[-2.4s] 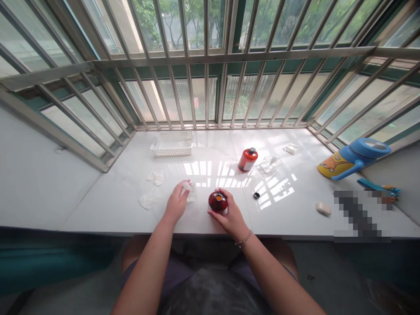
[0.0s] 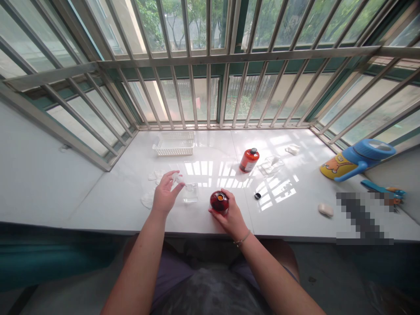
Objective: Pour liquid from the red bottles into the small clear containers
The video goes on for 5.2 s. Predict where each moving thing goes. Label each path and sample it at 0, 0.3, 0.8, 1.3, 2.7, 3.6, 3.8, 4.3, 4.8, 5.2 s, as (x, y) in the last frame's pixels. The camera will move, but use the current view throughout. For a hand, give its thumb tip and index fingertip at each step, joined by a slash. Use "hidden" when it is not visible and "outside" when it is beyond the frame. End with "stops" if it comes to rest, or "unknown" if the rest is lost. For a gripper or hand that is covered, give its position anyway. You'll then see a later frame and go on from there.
dark red bottle: (219, 202) (219, 202) (220, 202) (219, 201) (219, 199) (221, 197) (218, 197) (215, 197) (201, 205) (204, 212)
clear square container: (190, 193) (190, 193) (190, 193) (190, 193) (190, 199) (249, 217) (252, 215) (247, 216) (242, 217) (238, 218)
white pump dispenser top: (178, 179) (178, 180) (170, 180) (151, 190) (156, 194) stops
left hand: (183, 182)/(180, 178) (185, 183)/(183, 179) (174, 181)/(171, 173) (158, 194)/(156, 192) (199, 213)/(190, 189) (222, 212)/(222, 183) (224, 211)/(222, 188) (217, 210)/(212, 189) (208, 215)/(199, 193) (211, 227)/(206, 200)
right hand: (212, 209)/(221, 190) (212, 209)/(222, 190) (212, 209)/(222, 190) (212, 210)/(222, 190) (221, 217)/(230, 198) (240, 227)/(251, 207) (245, 225)/(256, 205) (241, 226)/(251, 205) (237, 228)/(246, 206) (234, 231)/(241, 207)

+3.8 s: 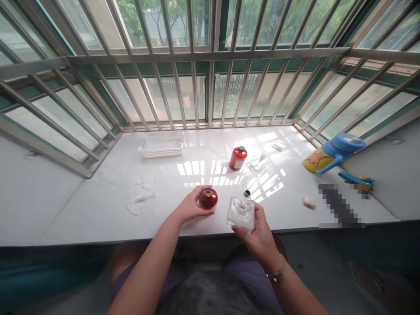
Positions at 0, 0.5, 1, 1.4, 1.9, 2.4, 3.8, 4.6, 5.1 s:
dark red bottle: (207, 199) (205, 199) (190, 208) (194, 215) (200, 220) stops
clear square container: (241, 214) (236, 215) (232, 217) (228, 218) (227, 221) (227, 221) (227, 219) stops
left hand: (214, 212)/(212, 188) (207, 211)/(201, 190) (198, 218)/(188, 196) (201, 230)/(195, 202) (209, 236)/(205, 208) (210, 240)/(205, 210) stops
right hand: (234, 225)/(244, 203) (231, 226)/(240, 204) (227, 229)/(235, 205) (224, 231)/(231, 207) (223, 232)/(227, 209) (227, 230)/(225, 208) (230, 227)/(220, 205) (234, 225)/(222, 204) (236, 224)/(222, 204)

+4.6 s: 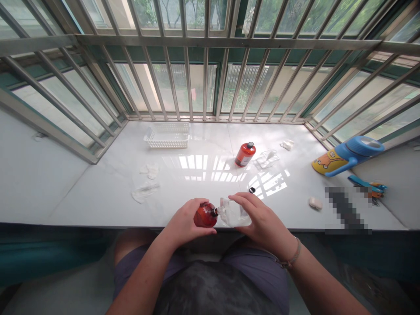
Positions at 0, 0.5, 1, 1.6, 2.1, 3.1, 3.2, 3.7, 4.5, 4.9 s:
clear square container: (234, 213) (235, 211) (235, 210) (235, 209) (235, 208) (235, 206) stops
right hand: (239, 220)/(229, 199) (241, 219)/(229, 198) (242, 217)/(228, 198) (242, 215)/(228, 197) (240, 212)/(228, 197) stops

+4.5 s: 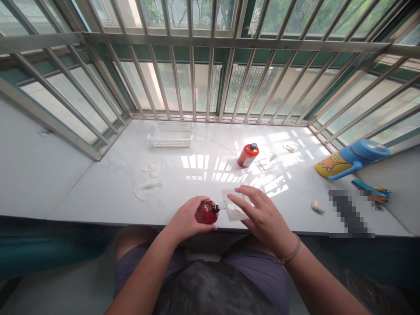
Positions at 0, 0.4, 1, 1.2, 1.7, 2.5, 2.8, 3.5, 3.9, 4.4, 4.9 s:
clear square container: (236, 205) (235, 205) (234, 204) (234, 204) (233, 203) (233, 203) (233, 203) (231, 201) (231, 201) stops
right hand: (245, 211)/(228, 196) (246, 211)/(226, 197) (246, 209)/(225, 197) (245, 206)/(225, 197) (242, 205)/(225, 197) (243, 203)/(224, 197) (243, 202)/(224, 197) (243, 202)/(222, 198) stops

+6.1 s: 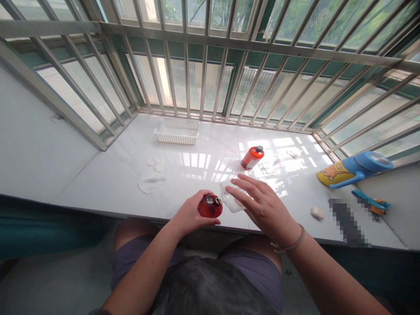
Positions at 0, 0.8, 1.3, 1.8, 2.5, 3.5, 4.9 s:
dark red bottle: (210, 207) (218, 206) (219, 206) (220, 205) (219, 205) (218, 203) (210, 200)
left hand: (220, 224)/(214, 196) (230, 225)/(223, 195) (232, 226)/(225, 194) (232, 225)/(224, 194) (231, 223)/(223, 194) (229, 219)/(221, 193) (221, 214)/(210, 189)
right hand: (244, 197)/(227, 189) (251, 191)/(235, 180) (252, 187)/(233, 181) (248, 186)/(230, 182) (247, 186)/(230, 182) (248, 183)/(227, 184) (231, 198)/(240, 178)

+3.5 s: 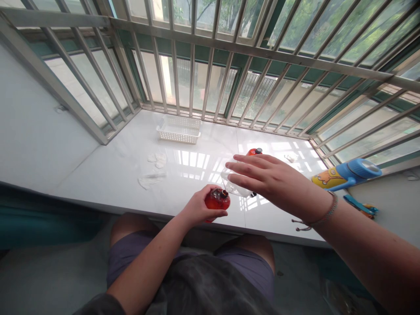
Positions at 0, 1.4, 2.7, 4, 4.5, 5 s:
dark red bottle: (217, 200) (209, 197) (208, 194) (205, 196) stops
small black bottle cap: (253, 194) hidden (257, 189) (208, 191) stops
clear square container: (237, 181) (238, 184) (249, 187) stops
left hand: (228, 216)/(221, 191) (220, 211)/(210, 187) (218, 203)/(213, 184) stops
right hand: (248, 181)/(229, 181) (230, 196)/(239, 177) (253, 189)/(256, 185) (208, 195)/(205, 190) (208, 196)/(204, 193) (214, 194)/(206, 189)

